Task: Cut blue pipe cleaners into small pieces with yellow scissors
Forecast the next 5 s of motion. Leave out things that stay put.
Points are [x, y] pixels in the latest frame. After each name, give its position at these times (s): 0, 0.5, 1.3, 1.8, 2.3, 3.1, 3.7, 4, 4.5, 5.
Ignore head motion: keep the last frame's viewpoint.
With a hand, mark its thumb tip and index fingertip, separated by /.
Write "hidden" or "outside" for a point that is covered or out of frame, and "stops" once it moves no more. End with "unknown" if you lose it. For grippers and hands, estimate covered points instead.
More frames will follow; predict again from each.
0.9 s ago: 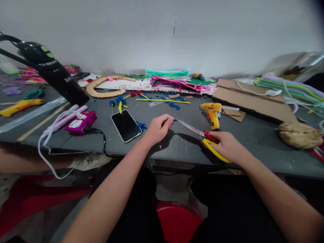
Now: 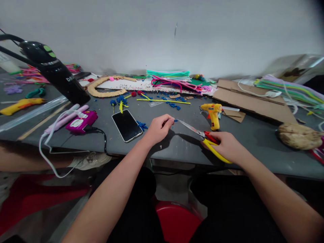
scissors with yellow and red handles: [205, 136] [204, 135] [201, 138] [198, 143] [201, 133] [201, 141] [203, 144] [201, 135] [192, 138] [190, 142]
small blue pipe cleaner piece: [176, 120] [176, 121] [154, 116] [141, 123] hidden hidden hidden hidden hidden hidden
small blue pipe cleaner piece: hidden hidden hidden hidden hidden hidden [173, 100] [157, 123] [154, 135] [158, 135]
left hand: [174, 120]/[173, 126] [174, 119]/[173, 125] [155, 118]/[154, 121] [141, 121]/[141, 122] [133, 114]/[138, 125] [174, 107]/[172, 104] [171, 100]/[171, 101] [154, 124]/[156, 129] [152, 136]/[155, 138] [154, 137]/[158, 139]
right hand: [206, 143]/[209, 146] [205, 143]/[207, 144] [204, 146]/[207, 145] [195, 157]/[207, 146] [199, 144]/[210, 140] [206, 148]/[209, 143] [209, 151]/[211, 147] [200, 146]/[210, 142] [193, 147]/[203, 146] [193, 150]/[200, 149]

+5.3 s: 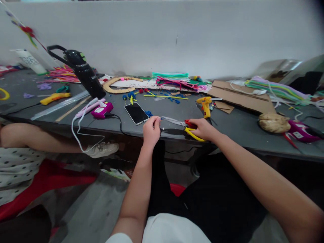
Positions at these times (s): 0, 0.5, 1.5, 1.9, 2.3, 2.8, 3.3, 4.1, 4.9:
right hand: [188, 131]/[192, 130] [190, 131]/[193, 130] [189, 131]/[195, 129] [191, 132]/[198, 132] stops

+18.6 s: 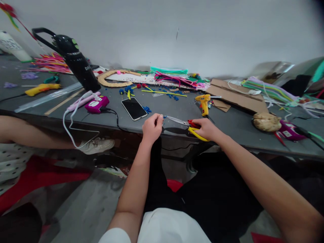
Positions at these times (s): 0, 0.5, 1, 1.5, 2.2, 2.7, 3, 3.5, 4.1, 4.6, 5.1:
small blue pipe cleaner piece: [165, 117] [165, 117] [165, 117] [165, 117] [165, 117] [165, 117] [165, 117] [165, 117] [166, 117] [166, 117] [149, 108]
left hand: [162, 117]/[163, 122] [162, 117]/[163, 122] [162, 116]/[163, 121] [162, 116]/[163, 122] [162, 116]/[163, 121] [163, 116]/[163, 121] [162, 117]/[163, 121] [163, 117]/[163, 121] [163, 118]/[163, 121] [163, 118]/[163, 121] [148, 109]/[148, 112]

